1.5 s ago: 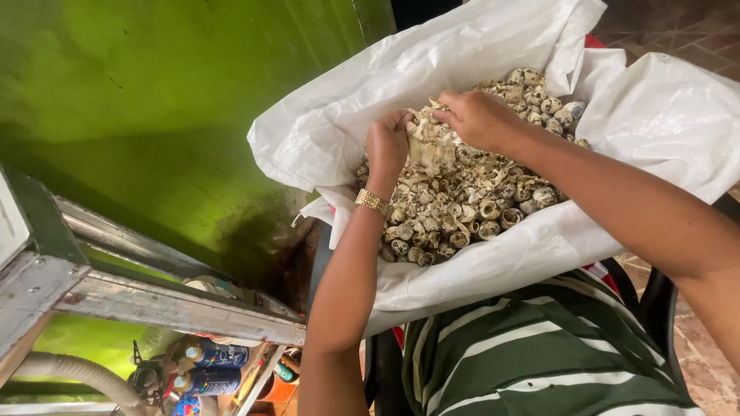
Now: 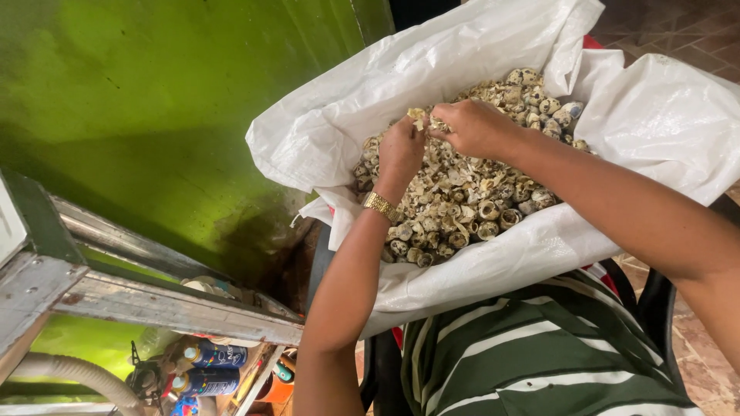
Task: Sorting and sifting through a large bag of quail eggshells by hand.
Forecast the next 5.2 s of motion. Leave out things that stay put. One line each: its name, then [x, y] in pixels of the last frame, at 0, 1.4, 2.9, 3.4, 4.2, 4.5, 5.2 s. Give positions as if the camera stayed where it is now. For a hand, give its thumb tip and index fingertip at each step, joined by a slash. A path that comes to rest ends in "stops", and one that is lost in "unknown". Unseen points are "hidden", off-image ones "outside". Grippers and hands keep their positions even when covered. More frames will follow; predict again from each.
handful of speckled quail eggshells: [425, 120] [430, 127] [442, 109] [432, 122] [439, 112] [448, 98] [456, 97]
left hand: [426, 123]/[422, 139] [416, 130]/[415, 118] [432, 138]/[434, 121] [425, 130]/[424, 130] [421, 121]/[420, 122] [440, 120]/[419, 128] [429, 125]/[420, 128]
right hand: [435, 133]/[433, 122] [448, 147]/[454, 147] [452, 126]/[444, 138] [434, 128]/[432, 138] [444, 108]/[436, 106] [440, 104]/[439, 104] [449, 102]/[451, 107]

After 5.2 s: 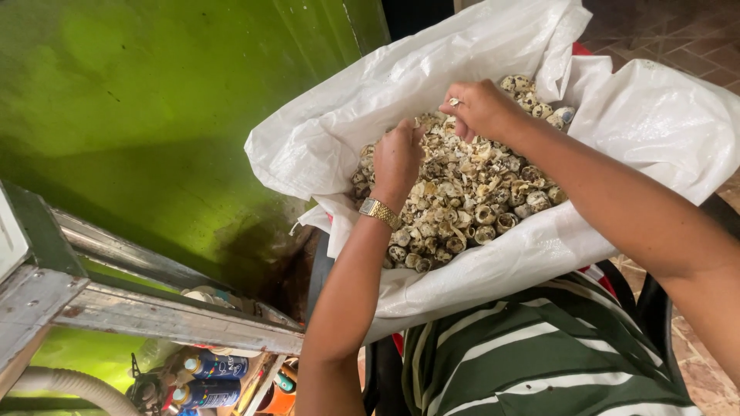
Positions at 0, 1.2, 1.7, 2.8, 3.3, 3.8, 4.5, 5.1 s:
handful of speckled quail eggshells: [453, 104] [440, 139] [438, 145] [424, 142] [431, 132] [425, 124] [422, 131] [425, 121]
left hand: [427, 131]/[418, 134] [460, 167]/[436, 161] [444, 169]/[440, 162] [425, 141]/[428, 158] [435, 148]/[426, 145] [417, 131]/[428, 140] [418, 131]/[427, 149] [420, 125]/[420, 140]
right hand: [446, 109]/[448, 114] [442, 146]/[432, 145] [446, 155]/[439, 155] [432, 151]/[437, 149] [442, 139]/[434, 144] [430, 144]/[448, 142] [426, 143]/[426, 136] [421, 141]/[424, 123]

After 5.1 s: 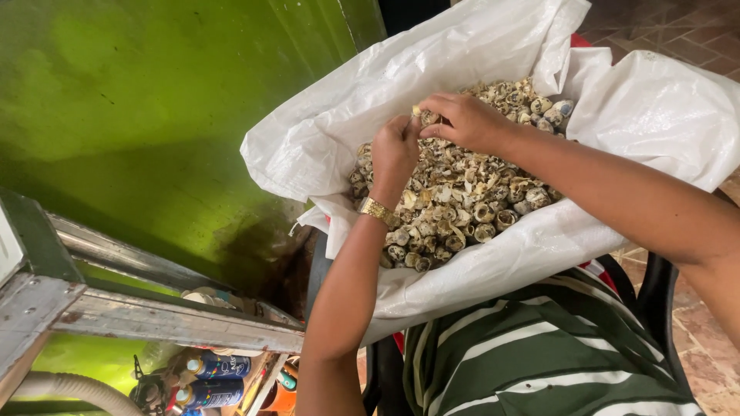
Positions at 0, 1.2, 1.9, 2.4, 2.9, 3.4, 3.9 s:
handful of speckled quail eggshells: [423, 116] [402, 122] [456, 109] [459, 112] [468, 97] [477, 87] [457, 106]
left hand: [419, 120]/[419, 135] [401, 128]/[397, 127] [431, 154]/[425, 150] [420, 123]/[415, 133] [397, 128]/[423, 108] [390, 69]/[409, 50] [398, 145]/[395, 138]
right hand: [420, 135]/[423, 118] [440, 147]/[435, 132] [465, 117]/[468, 112] [463, 116]/[463, 117] [457, 110]/[459, 96] [465, 89]/[482, 95] [468, 114]/[455, 115]

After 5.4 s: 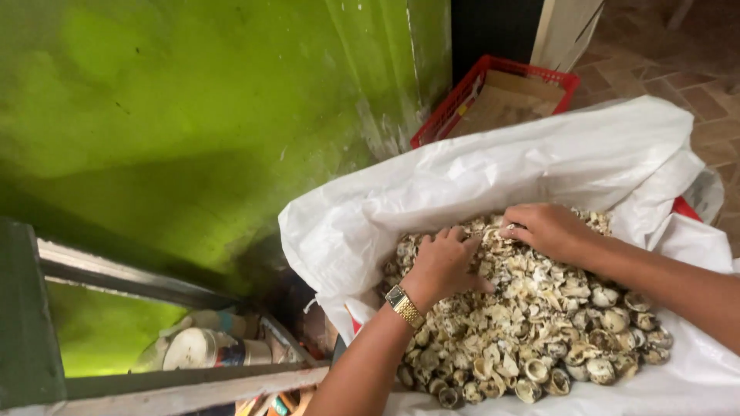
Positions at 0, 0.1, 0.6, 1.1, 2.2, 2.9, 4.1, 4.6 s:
handful of speckled quail eggshells: [499, 233] [493, 240] [483, 248] [481, 231] [468, 198] [487, 218] [473, 229] [490, 230]
left hand: [494, 292]/[475, 246] [495, 314]/[483, 262] [462, 260]/[462, 262] [459, 238]/[460, 222] [455, 205]/[456, 190] [460, 213]/[467, 203] [455, 225]/[451, 223] [480, 233]/[483, 236]
right hand: [504, 235]/[508, 236] [502, 242]/[507, 233] [497, 277]/[494, 256] [515, 257]/[491, 230] [491, 290]/[484, 239] [521, 237]/[496, 213] [475, 245]/[473, 225] [513, 231]/[481, 218]

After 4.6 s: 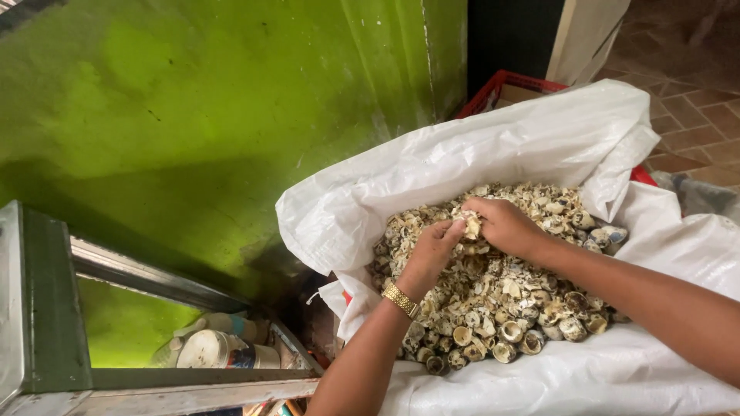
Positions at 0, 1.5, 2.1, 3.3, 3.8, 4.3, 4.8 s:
handful of speckled quail eggshells: [468, 223] [460, 220] [465, 231] [457, 238] [471, 226] [470, 224] [469, 235]
left hand: [459, 225]/[465, 231] [461, 219]/[469, 234] [478, 236]/[463, 221] [449, 228]/[443, 225] [485, 253]/[468, 216] [456, 243]/[461, 247] [461, 255]/[459, 231]
right hand: [487, 222]/[459, 212] [466, 225]/[466, 227] [475, 228]/[471, 230] [471, 263]/[454, 239] [475, 232]/[465, 214] [489, 221]/[476, 219] [493, 230]/[473, 216]

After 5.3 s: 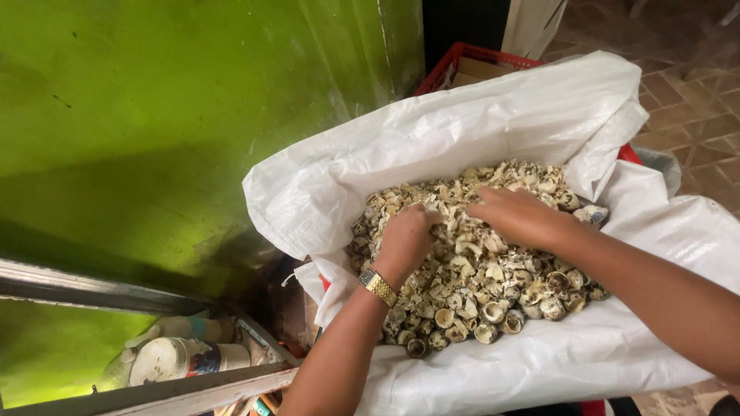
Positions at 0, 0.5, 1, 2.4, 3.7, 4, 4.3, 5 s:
handful of speckled quail eggshells: [453, 220] [455, 192] [464, 188] [452, 202] [451, 205] [447, 204] stops
left hand: [428, 238]/[438, 230] [433, 236]/[435, 193] [437, 217]/[451, 193] [442, 195]/[444, 198] [445, 199]/[458, 216] [438, 201]/[445, 226] [440, 201]/[456, 218] [442, 205]/[446, 205]
right hand: [460, 212]/[476, 199] [464, 216]/[454, 180] [480, 193]/[454, 178] [450, 209]/[438, 189] [454, 200]/[447, 204] [447, 212]/[437, 198] [450, 208]/[450, 204] [449, 207]/[443, 193]

